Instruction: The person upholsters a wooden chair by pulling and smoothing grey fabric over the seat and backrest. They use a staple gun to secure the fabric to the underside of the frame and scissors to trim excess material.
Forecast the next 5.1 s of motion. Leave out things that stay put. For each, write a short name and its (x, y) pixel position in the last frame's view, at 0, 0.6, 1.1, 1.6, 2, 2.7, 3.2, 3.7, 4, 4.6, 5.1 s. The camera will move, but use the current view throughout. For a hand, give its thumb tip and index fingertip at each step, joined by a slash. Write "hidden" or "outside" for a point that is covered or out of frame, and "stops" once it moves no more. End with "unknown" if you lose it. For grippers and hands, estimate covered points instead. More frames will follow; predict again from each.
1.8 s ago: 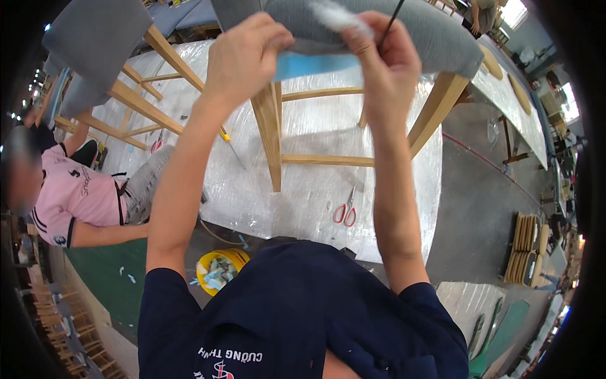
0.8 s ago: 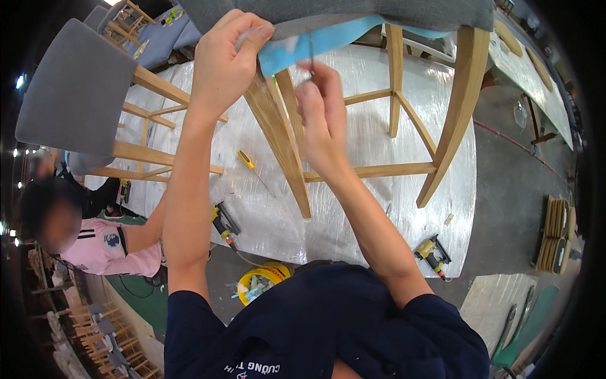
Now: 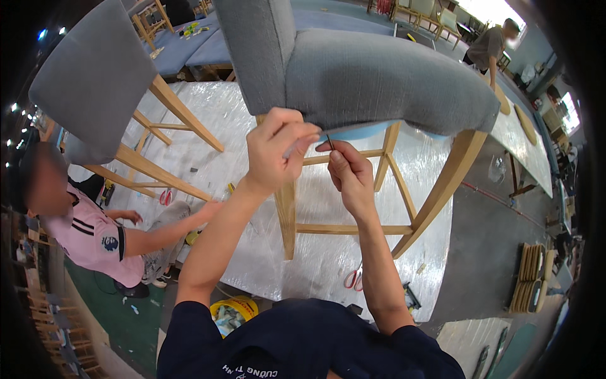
grey upholstered wooden chair: (355, 104) (377, 234) stops
white stuffing wad: (291, 149) (287, 147) (285, 146) (289, 170) (291, 183) (295, 205) (297, 225) (300, 263) hidden hidden hidden
left hand: (316, 135)/(313, 131) (321, 169)/(318, 152) (307, 164)/(315, 130) (298, 164)/(335, 154) (301, 175)/(333, 162) (304, 197)/(341, 194) (319, 216)/(342, 222) (322, 251)/(332, 258) (327, 283)/(305, 310) (260, 319)/(245, 298) (310, 319)/(252, 310)
right hand: (332, 152)/(319, 151) (340, 164)/(334, 170) (346, 161)/(342, 166) (347, 187)/(342, 193) (349, 195)/(344, 200) (355, 216)/(351, 219) (354, 232)/(353, 231) (367, 263)/(364, 263) (368, 290)/(364, 288) (411, 281)/(412, 275) (362, 277)/(364, 274)

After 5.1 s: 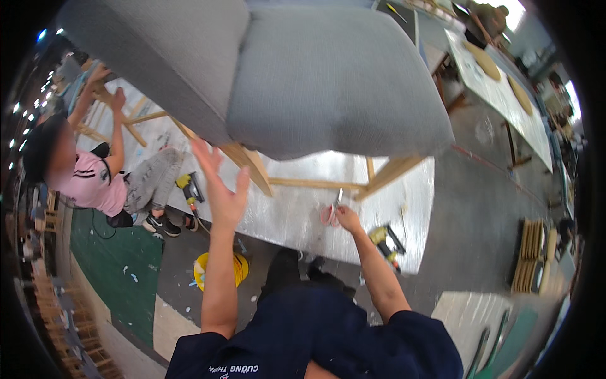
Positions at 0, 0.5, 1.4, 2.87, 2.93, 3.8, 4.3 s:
grey upholstered wooden chair: (303, 109) (303, 109) (319, 97) (312, 158) (314, 157) (317, 155) (350, 178)
red-handled scissors: (333, 209) (338, 217) (395, 208) stops
left hand: (244, 168)/(194, 142) (263, 191)/(247, 163) (207, 140)/(232, 146) (192, 159)/(192, 162) (188, 155)/(188, 158) (165, 153)/(161, 155) (164, 156)/(165, 163)
right hand: (336, 210)/(339, 209) (329, 222)/(343, 221) (408, 144)/(401, 144) (373, 166)/(375, 178) (373, 168)/(375, 180) (374, 170)/(376, 182) (405, 190)/(409, 200)

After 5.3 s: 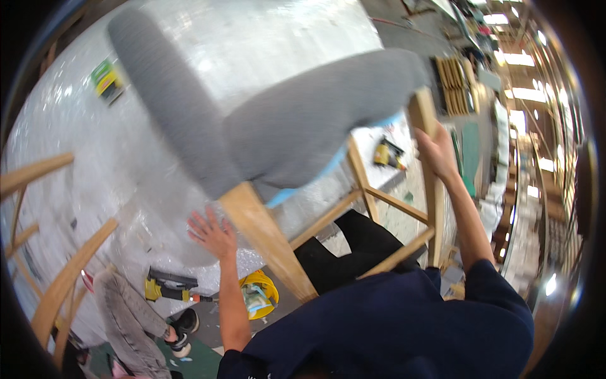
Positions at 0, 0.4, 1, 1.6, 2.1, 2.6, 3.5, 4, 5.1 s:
grey upholstered wooden chair: (308, 156) (280, 145) (268, 108) (278, 104) (305, 126) (310, 134) stops
long yellow-handled screwdriver: hidden hidden hidden hidden hidden hidden (116, 250) (112, 297) hidden
left hand: (226, 218)/(209, 205) (198, 235)/(187, 223) (292, 295)/(290, 294) (316, 314)/(310, 310) (286, 341)/(286, 337) (327, 327)/(325, 326) (232, 366)/(227, 360) (223, 361)/(219, 355) (313, 367)/(295, 367)
right hand: (417, 132)/(416, 128) (402, 132)/(401, 126) (396, 118)/(388, 110) (408, 163)/(417, 130) (420, 219)/(422, 204) (404, 253)/(418, 240) (191, 273)/(189, 259) (124, 354)/(120, 350) unknown

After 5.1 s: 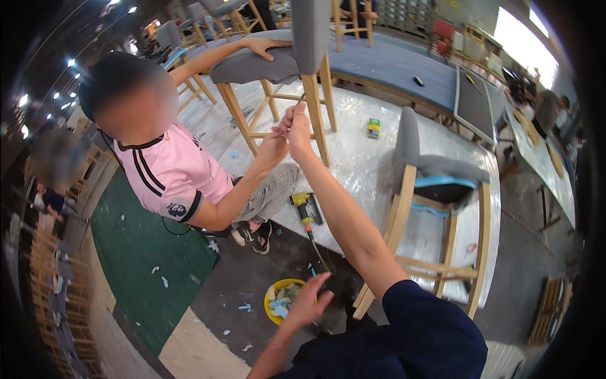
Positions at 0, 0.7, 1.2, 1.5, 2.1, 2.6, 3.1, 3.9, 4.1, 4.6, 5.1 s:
long yellow-handled screwdriver: (297, 106) (331, 182) (314, 191) (305, 192) (244, 140) (235, 126) (268, 114) (338, 96) (357, 92) (389, 236) (454, 239)
left hand: (331, 294)/(328, 275) (382, 288)/(377, 265) (301, 200)/(290, 195) (283, 202)/(277, 206) (244, 158)/(239, 156) (273, 184)/(263, 168) (396, 265)/(391, 243) (296, 61)/(291, 54) (335, 112)/(327, 100) (336, 253)/(336, 236) (459, 235)/(458, 214)
right hand: (303, 101)/(292, 119) (344, 160)/(334, 167) (328, 175)/(317, 188) (308, 176)/(298, 189) (262, 124)/(255, 140) (257, 106)/(246, 114) (309, 116)/(307, 115) (302, 40)/(298, 50) (348, 79)/(340, 91) (420, 170)/(412, 187) (471, 210)/(460, 210)

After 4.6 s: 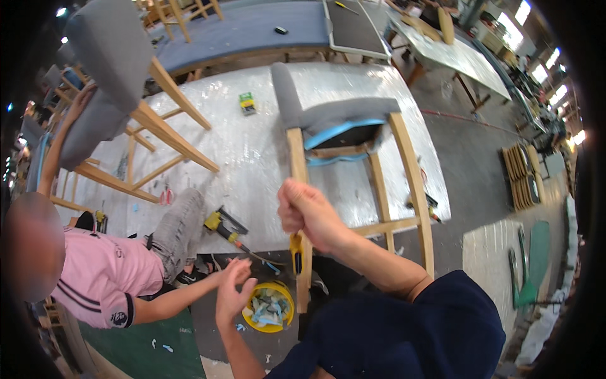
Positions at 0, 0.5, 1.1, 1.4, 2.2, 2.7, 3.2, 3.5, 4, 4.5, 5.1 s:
long yellow-handled screwdriver: (296, 242) (378, 189) (389, 133) (392, 130) (387, 106) (378, 91) (372, 103) (239, 148) (173, 218) (200, 204) (256, 2)
left hand: (256, 286)/(246, 268) (378, 202)/(367, 175) (334, 128)/(326, 103) (336, 126)/(327, 101) (338, 125)/(328, 102) (344, 126)/(325, 103) (310, 174)/(312, 173) (257, 264)/(259, 266) (283, 317)/(284, 316) (223, 263)/(219, 254) (331, 144)/(325, 116)
right hand: (282, 177)/(282, 202) (380, 166)/(367, 168) (402, 129)/(396, 121) (401, 123)/(394, 116) (392, 93)/(382, 87) (381, 79)/(373, 77) (380, 95)/(375, 90) (241, 143)/(237, 147) (162, 208)/(167, 216) (182, 200)/(185, 210) (205, 196)/(193, 191)

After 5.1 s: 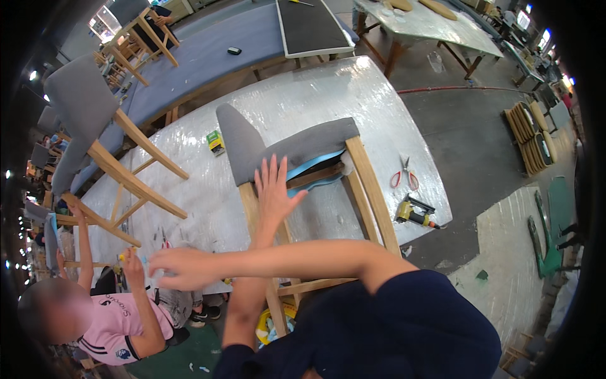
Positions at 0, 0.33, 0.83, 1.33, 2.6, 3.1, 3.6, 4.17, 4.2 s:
yellow and black pneumatic staple gun: (415, 212) (415, 212) (417, 223) (441, 212) (377, 153) (398, 191) (375, 167) (367, 160) (368, 161)
left hand: (298, 188)/(285, 159) (309, 152)/(316, 141) (345, 102)/(347, 112) (349, 125)/(356, 123) (355, 158)/(368, 135) (351, 125)/(361, 121) (351, 152)/(363, 135) stops
right hand: (163, 285)/(157, 277) (436, 202)/(431, 201) (417, 218)/(407, 224) (442, 210)/(434, 205) (360, 169)/(362, 157) (371, 199)/(374, 180) (355, 179)/(357, 161) (351, 176)/(351, 163) (351, 176)/(351, 163)

